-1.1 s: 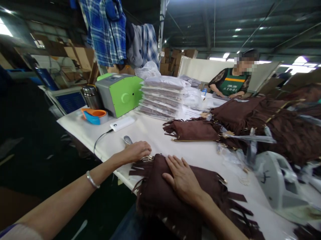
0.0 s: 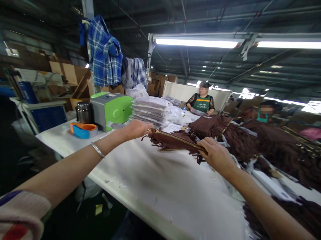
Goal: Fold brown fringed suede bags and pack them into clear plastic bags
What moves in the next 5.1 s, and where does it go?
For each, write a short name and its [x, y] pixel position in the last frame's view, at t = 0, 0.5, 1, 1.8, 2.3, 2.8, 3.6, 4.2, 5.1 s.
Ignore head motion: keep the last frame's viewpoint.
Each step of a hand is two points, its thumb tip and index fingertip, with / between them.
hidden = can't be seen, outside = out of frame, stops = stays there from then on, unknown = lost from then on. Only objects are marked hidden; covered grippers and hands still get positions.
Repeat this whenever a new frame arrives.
brown fringed suede bag: [176, 141] [176, 183] [175, 188] [173, 185] [174, 182] [177, 185] [179, 188] [182, 189] [180, 186]
left hand: [151, 132]/[151, 132] [128, 178]/[138, 176] [130, 173]/[134, 172] [142, 175]/[144, 173] [144, 149]/[143, 151] [150, 159]/[148, 159] [152, 157]/[146, 163] [166, 167]/[164, 166] [158, 194]/[160, 194]
right hand: [200, 149]/[198, 149] [195, 218]/[192, 219] [156, 205]/[150, 199] [167, 170]/[163, 167] [172, 176]/[169, 170] [151, 196]/[151, 176] [184, 173]/[180, 167] [183, 174]/[179, 168] [179, 175]/[175, 172]

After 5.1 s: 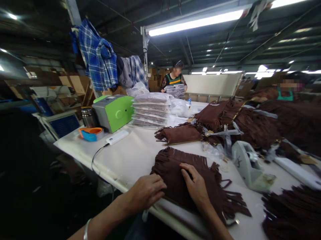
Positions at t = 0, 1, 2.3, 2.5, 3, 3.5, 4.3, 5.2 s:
left hand: [161, 191]/[163, 190] [159, 186]/[163, 184] [162, 196]/[159, 168] [158, 167]/[155, 154] [160, 149]/[161, 146] [169, 160]/[166, 151] [160, 151]/[163, 145] [169, 178]/[168, 166]
right hand: [183, 170]/[179, 167] [161, 169]/[161, 164] [166, 174]/[167, 178] [172, 179]/[173, 182] [166, 158]/[164, 154] [169, 162]/[167, 162] [174, 167]/[173, 168] [172, 158]/[170, 158]

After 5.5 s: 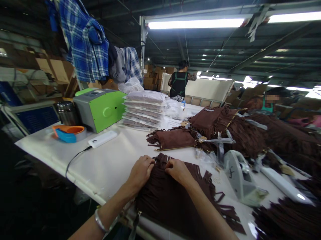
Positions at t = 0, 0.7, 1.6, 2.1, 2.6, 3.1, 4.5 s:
brown fringed suede bag: [177, 197] [175, 197] [178, 198] [178, 200] [180, 200] [181, 200] [180, 203]
left hand: [152, 164]/[155, 164] [159, 163]/[163, 159] [161, 171]/[161, 161] [148, 194]/[150, 176] [157, 196]/[159, 197] [143, 203]/[150, 189] [148, 205]/[156, 196]
right hand: [168, 171]/[166, 170] [173, 160]/[169, 160] [185, 196]/[180, 185] [173, 212]/[173, 188] [173, 211]/[174, 188] [173, 212]/[175, 189] [167, 207]/[161, 206]

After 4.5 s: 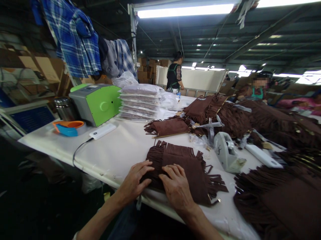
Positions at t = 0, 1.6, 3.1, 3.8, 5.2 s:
brown fringed suede bag: [175, 173] [163, 160] [160, 166] [158, 169] [160, 170]
left hand: [148, 178]/[154, 171] [173, 173]/[183, 169] [180, 169]/[180, 156] [163, 144]/[167, 141] [139, 157]/[140, 151]

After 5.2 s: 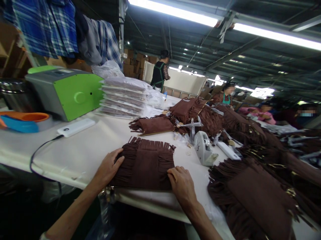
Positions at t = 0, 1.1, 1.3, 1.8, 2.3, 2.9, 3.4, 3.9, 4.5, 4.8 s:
brown fringed suede bag: [144, 168] [148, 175] [148, 175] [149, 177] [146, 174] [150, 170] [147, 178] [146, 176] stops
left hand: [123, 156]/[124, 150] [131, 158]/[129, 148] [131, 158]/[128, 149] [128, 141]/[128, 142] [139, 137]/[137, 142] [155, 147]/[152, 142] [154, 153]/[155, 152] [132, 161]/[136, 159] [130, 157]/[137, 157] [124, 170]/[129, 169]
right hand: [170, 173]/[167, 174] [168, 186]/[173, 168] [152, 193]/[159, 169] [177, 153]/[177, 154] [163, 161]/[160, 159] [157, 147]/[162, 145] [157, 154]/[157, 153] [160, 163]/[157, 164] [144, 162]/[140, 160] [139, 174]/[135, 176]

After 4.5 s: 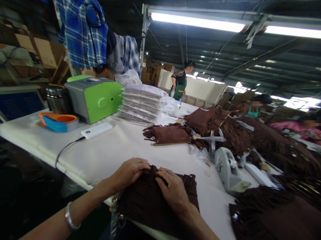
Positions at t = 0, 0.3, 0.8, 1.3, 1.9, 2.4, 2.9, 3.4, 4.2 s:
left hand: [144, 170]/[151, 171] [137, 185]/[142, 184] [137, 167]/[143, 170] [128, 173]/[137, 174] [155, 165]/[153, 165] [152, 162]/[150, 167] [153, 163]/[149, 165] [154, 160]/[153, 161] [152, 160]/[152, 161]
right hand: [158, 179]/[154, 174] [154, 195]/[149, 196] [152, 184]/[147, 173] [141, 197]/[140, 202] [203, 183]/[200, 181] [205, 182]/[201, 181] [205, 178]/[199, 172] [194, 184]/[184, 178] [199, 195]/[192, 190]

